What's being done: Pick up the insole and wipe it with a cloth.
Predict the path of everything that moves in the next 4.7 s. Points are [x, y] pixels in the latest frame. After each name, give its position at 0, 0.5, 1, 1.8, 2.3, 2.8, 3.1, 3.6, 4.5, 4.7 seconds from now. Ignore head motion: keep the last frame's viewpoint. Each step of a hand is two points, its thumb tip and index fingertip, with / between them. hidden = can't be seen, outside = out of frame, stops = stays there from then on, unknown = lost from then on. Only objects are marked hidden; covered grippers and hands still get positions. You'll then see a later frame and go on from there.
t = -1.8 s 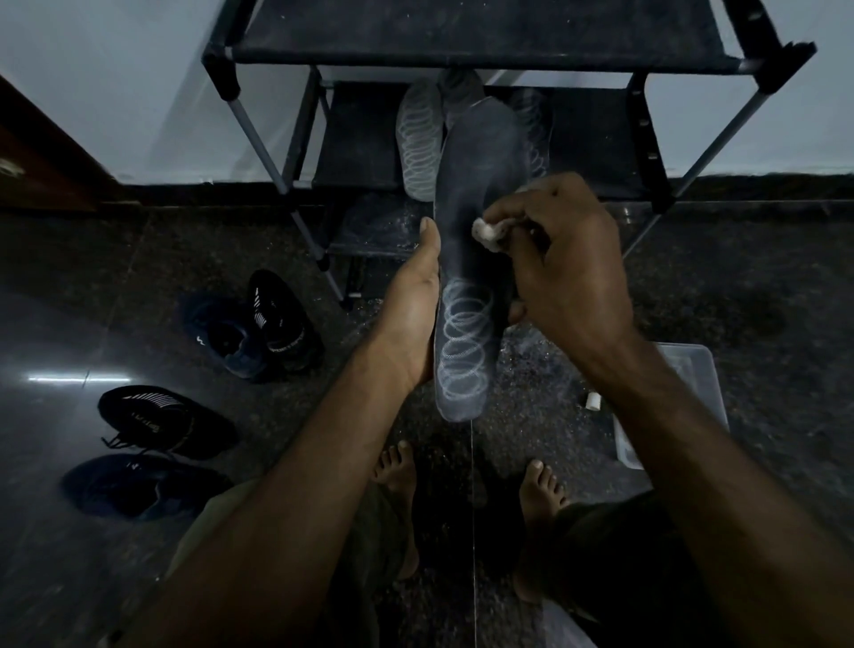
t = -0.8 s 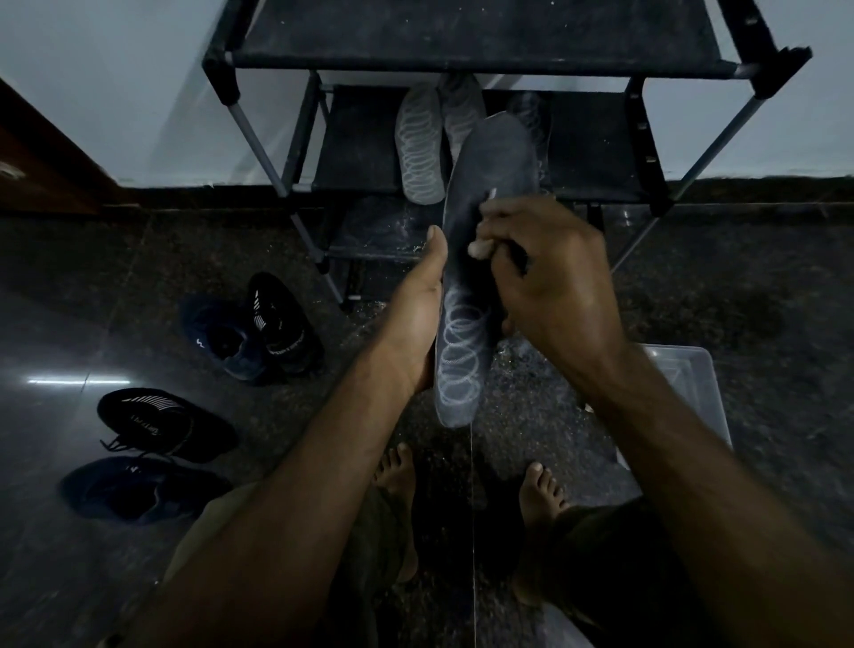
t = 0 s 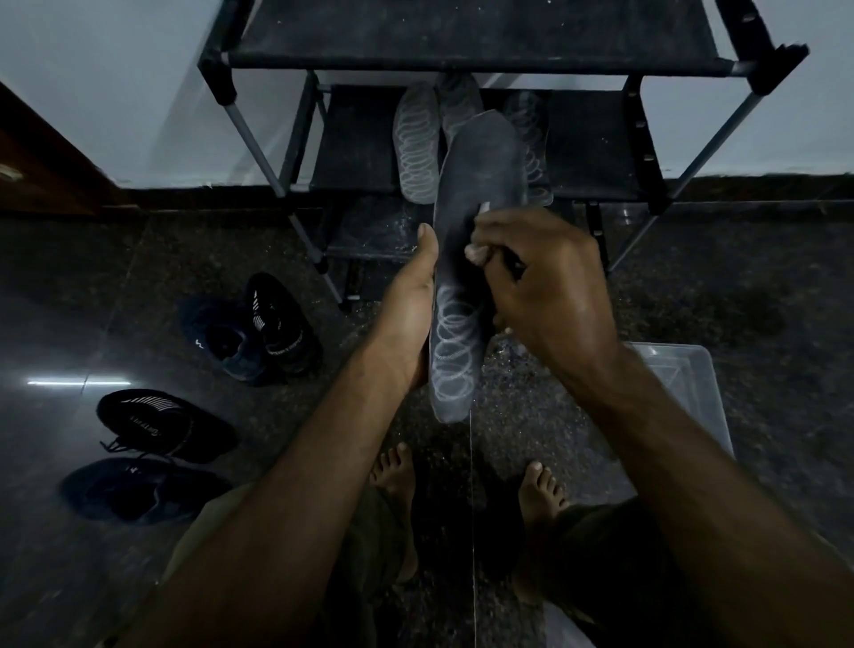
dark gray insole: [467, 261] [466, 261] [445, 241] [431, 238] [436, 236] [440, 237] [438, 238] [440, 235] [433, 231] [433, 232]
small whitish cloth: [476, 250] [457, 267] [487, 237] [427, 304] [445, 286] [458, 274] [431, 305] [437, 300] [456, 290] [434, 317]
left hand: [429, 229]/[496, 246] [430, 231]/[495, 255] [392, 212]/[471, 223] [391, 214]/[487, 229] [397, 211]/[495, 233] [404, 212]/[503, 233] [398, 216]/[497, 229] [402, 214]/[502, 224] [395, 215]/[490, 219] [393, 217]/[490, 222]
right hand: [489, 244]/[478, 229] [473, 258]/[456, 241] [491, 232]/[485, 222] [438, 293]/[424, 288] [457, 275]/[447, 277] [472, 262]/[463, 267] [442, 290]/[432, 289] [449, 284]/[437, 280] [466, 282]/[452, 277] [444, 299]/[429, 297]

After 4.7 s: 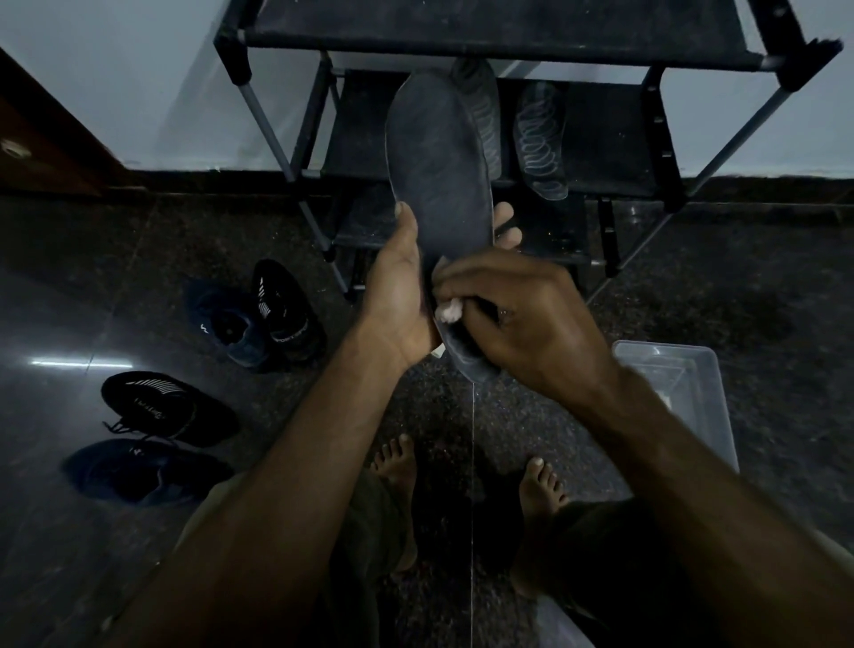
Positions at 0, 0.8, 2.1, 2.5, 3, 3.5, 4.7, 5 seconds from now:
dark gray insole: [450, 220] [439, 217] [436, 209] [437, 208] [438, 212] [451, 214] [446, 205] [449, 201]
small whitish cloth: [448, 307] [462, 281] [458, 251] [450, 262] [440, 293] [449, 284] [481, 251] [482, 246]
left hand: [410, 204]/[510, 212] [403, 196]/[509, 216] [401, 193]/[506, 218] [400, 195]/[507, 218] [403, 195]/[500, 219] [415, 197]/[511, 229] [424, 198]/[520, 212] [429, 202]/[517, 209]
right hand: [459, 289]/[444, 287] [479, 273]/[462, 262] [472, 258]/[463, 251] [465, 275]/[451, 258] [444, 298]/[429, 264] [445, 281]/[438, 251] [480, 248]/[500, 228] [484, 244]/[504, 222]

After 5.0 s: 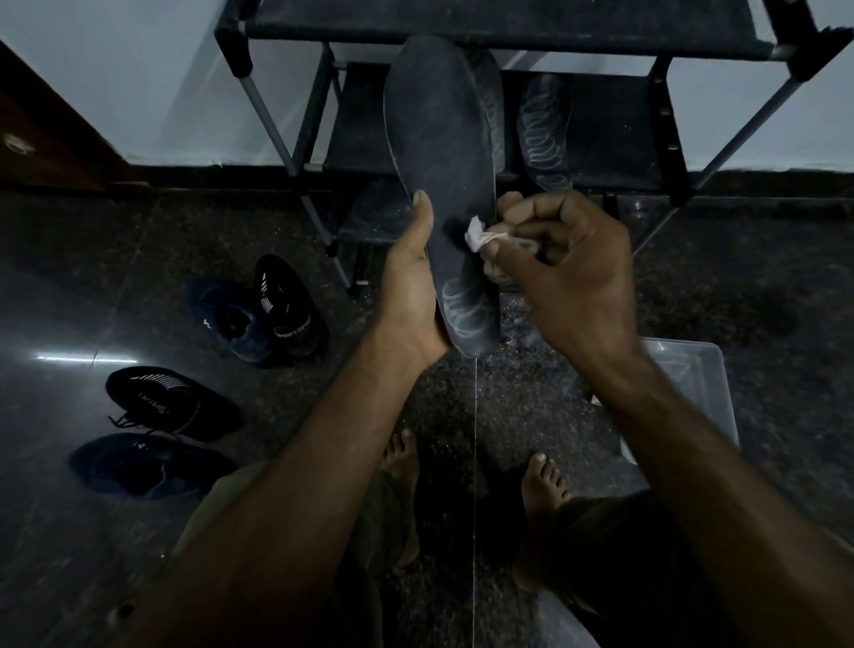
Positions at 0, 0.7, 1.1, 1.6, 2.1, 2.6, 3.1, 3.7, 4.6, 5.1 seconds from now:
dark gray insole: [452, 194] [435, 178] [434, 180] [434, 184] [437, 184] [433, 184] [441, 186] [423, 176] [432, 179] [430, 182]
small whitish cloth: [486, 239] [469, 264] [466, 270] [448, 288] [440, 292] [441, 287] [449, 269] [456, 277] [451, 282] [436, 306]
left hand: [432, 195]/[521, 202] [407, 186]/[510, 198] [406, 188]/[509, 200] [408, 188]/[500, 198] [408, 188]/[508, 200] [404, 189]/[510, 202] [412, 188]/[519, 207] [388, 182]/[491, 192] [402, 186]/[509, 200] [399, 188]/[494, 194]
right hand: [487, 238]/[508, 215] [477, 257]/[474, 239] [474, 259]/[473, 246] [455, 284]/[454, 275] [454, 286]/[457, 280] [457, 283]/[462, 282] [470, 262]/[477, 273] [467, 272]/[480, 265] [464, 276]/[473, 286] [445, 291]/[460, 300]

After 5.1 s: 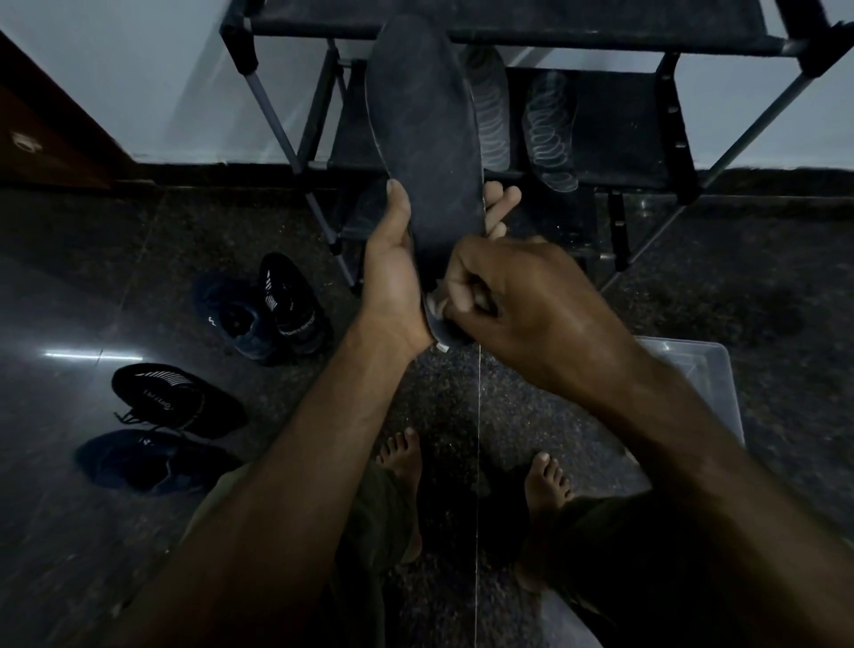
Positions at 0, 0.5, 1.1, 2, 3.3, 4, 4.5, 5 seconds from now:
dark gray insole: [435, 179] [439, 181] [435, 173] [436, 149] [446, 145] stops
small whitish cloth: [440, 303] [437, 298] [467, 259] [449, 280] [441, 294] stops
left hand: [404, 185]/[500, 191] [410, 187]/[502, 199] [403, 185]/[514, 200] [417, 192]/[502, 194] [421, 186]/[504, 188] [413, 186]/[505, 189] [417, 186]/[512, 191] [421, 187]/[526, 197]
right hand: [449, 289]/[464, 297] [448, 290]/[463, 297] [482, 258]/[512, 266] [468, 281]/[483, 286] [450, 287]/[468, 293] stops

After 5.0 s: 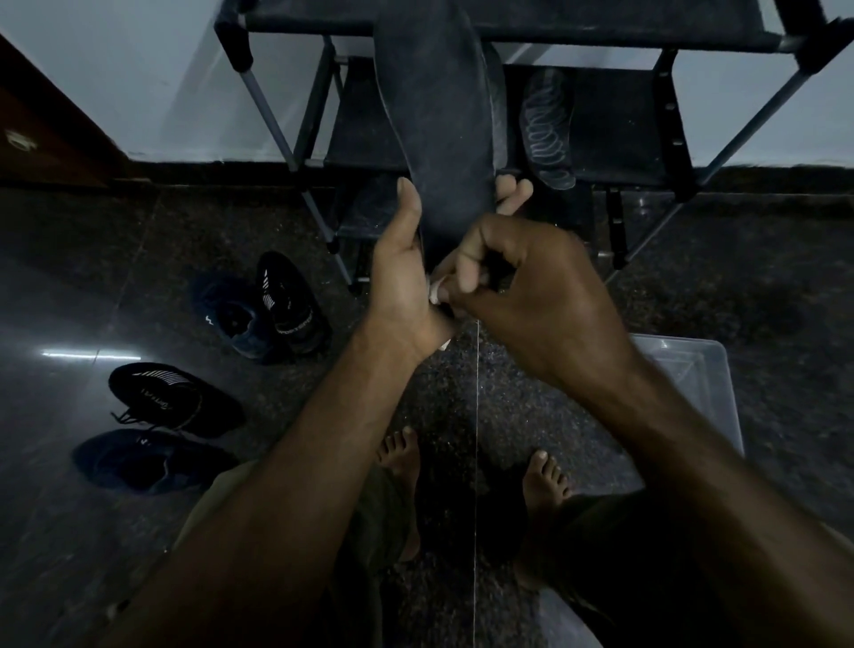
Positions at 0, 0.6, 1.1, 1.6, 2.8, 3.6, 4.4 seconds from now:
dark gray insole: [446, 142] [452, 147] [423, 210] [454, 236] [500, 261] [504, 269] [515, 282]
small whitish cloth: [438, 290] [479, 242] [466, 270] [475, 249] [552, 197] [503, 221] [506, 221]
left hand: [417, 184]/[522, 194] [414, 184]/[512, 192] [384, 173]/[465, 182] [467, 228]/[487, 226] [513, 263]/[530, 255] [511, 282]/[532, 254] [526, 308]/[532, 233]
right hand: [452, 283]/[465, 287] [490, 246]/[513, 250] [479, 271]/[507, 271] [492, 258]/[489, 244] [580, 198]/[575, 194] [524, 224]/[526, 222] [534, 214]/[528, 221]

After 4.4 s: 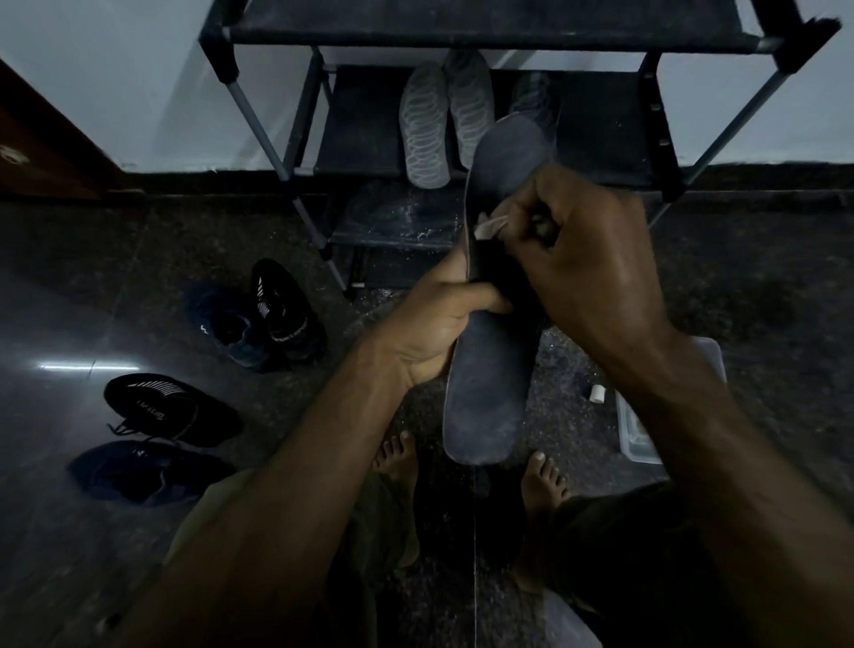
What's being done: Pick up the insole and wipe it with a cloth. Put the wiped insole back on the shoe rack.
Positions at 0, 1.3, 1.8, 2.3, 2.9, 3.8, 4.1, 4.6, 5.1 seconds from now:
dark gray insole: [502, 286] [502, 301] [513, 308] [520, 323] [512, 322] [453, 274] [450, 273] [492, 241] [498, 232]
small whitish cloth: [490, 226] [530, 196] [526, 188] [517, 187] [503, 201] [531, 307] [518, 325] [547, 301] [556, 297]
left hand: [512, 312]/[519, 237] [510, 271]/[516, 241] [520, 279]/[522, 237] [532, 295]/[543, 256] [528, 293]/[534, 246] [449, 231]/[456, 202] [448, 227]/[450, 199] [468, 242]/[478, 222] [476, 239]/[488, 222]
right hand: [517, 218]/[511, 226] [547, 199]/[551, 195] [544, 189]/[552, 185] [542, 191]/[543, 192] [537, 203]/[532, 205] [509, 269]/[498, 292] [473, 293]/[484, 315] [512, 260]/[516, 285] [528, 258]/[522, 274]

